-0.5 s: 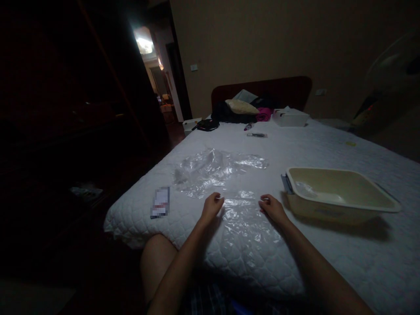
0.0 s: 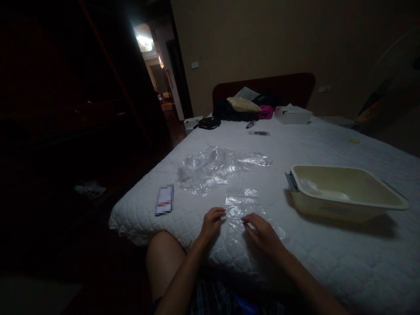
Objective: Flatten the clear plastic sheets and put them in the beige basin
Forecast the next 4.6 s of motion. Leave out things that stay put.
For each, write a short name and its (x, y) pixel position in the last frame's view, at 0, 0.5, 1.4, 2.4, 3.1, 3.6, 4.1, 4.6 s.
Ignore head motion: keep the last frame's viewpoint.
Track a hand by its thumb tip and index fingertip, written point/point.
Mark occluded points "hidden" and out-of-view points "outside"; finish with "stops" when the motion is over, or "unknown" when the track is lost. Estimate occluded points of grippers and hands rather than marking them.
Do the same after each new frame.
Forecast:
left hand: (224, 220)/(227, 216) (226, 222)/(231, 220) (226, 224)/(231, 217) (230, 222)/(232, 223) (234, 220)/(234, 216) (233, 220)/(237, 217) (236, 228)/(240, 224) (239, 225)/(242, 219)
right hand: (246, 226)/(241, 222) (231, 241)/(227, 241) (235, 214)/(234, 212) (241, 212)/(239, 208) (246, 208)/(245, 205) (247, 214)/(242, 213) (252, 238)/(244, 235) (256, 244)/(251, 232)

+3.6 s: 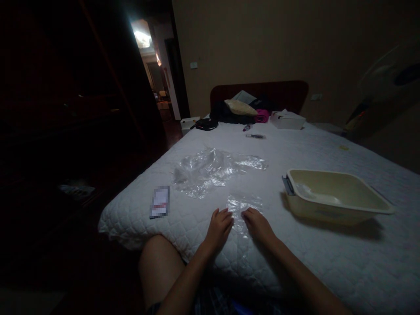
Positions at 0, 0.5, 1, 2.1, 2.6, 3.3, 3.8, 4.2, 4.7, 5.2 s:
clear plastic sheet: (244, 222) (249, 223) (250, 221) (249, 220) (247, 220) (249, 217) (253, 219) (252, 217) (249, 211) (248, 211)
left hand: (232, 223)/(236, 220) (235, 231)/(239, 228) (238, 228)/(241, 222) (237, 235)/(241, 227) stops
right hand: (245, 217)/(241, 216) (251, 242)/(243, 239) (255, 248)/(250, 235) (251, 213)/(248, 206) (253, 213)/(251, 212) (256, 235)/(249, 228) (251, 253)/(245, 253) (253, 245)/(246, 244) (251, 218)/(247, 217) (248, 209)/(245, 207)

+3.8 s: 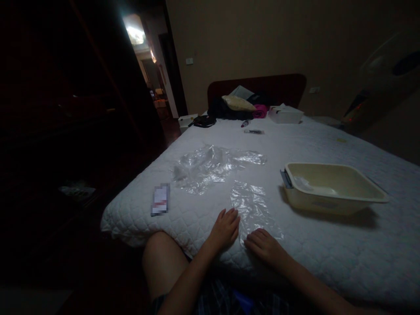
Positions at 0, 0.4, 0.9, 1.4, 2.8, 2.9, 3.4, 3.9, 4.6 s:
clear plastic sheet: (253, 212) (251, 210) (248, 205) (248, 205) (248, 206) (248, 206) (248, 205) (248, 204) (252, 203)
right hand: (250, 244)/(245, 245) (252, 237)/(246, 236) (250, 211)/(246, 210) (247, 203)/(244, 201) (240, 202)/(241, 205) (241, 202)/(243, 205) (248, 198)/(247, 197) (248, 196)/(247, 195) (266, 242)/(257, 236)

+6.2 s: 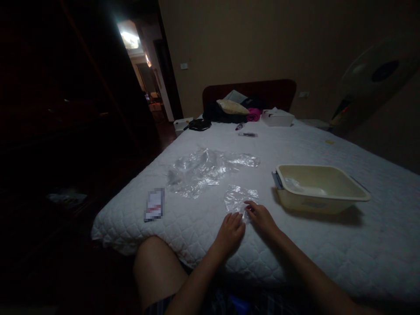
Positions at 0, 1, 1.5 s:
right hand: (247, 210)/(243, 203) (254, 218)/(252, 209) (256, 219)/(250, 213)

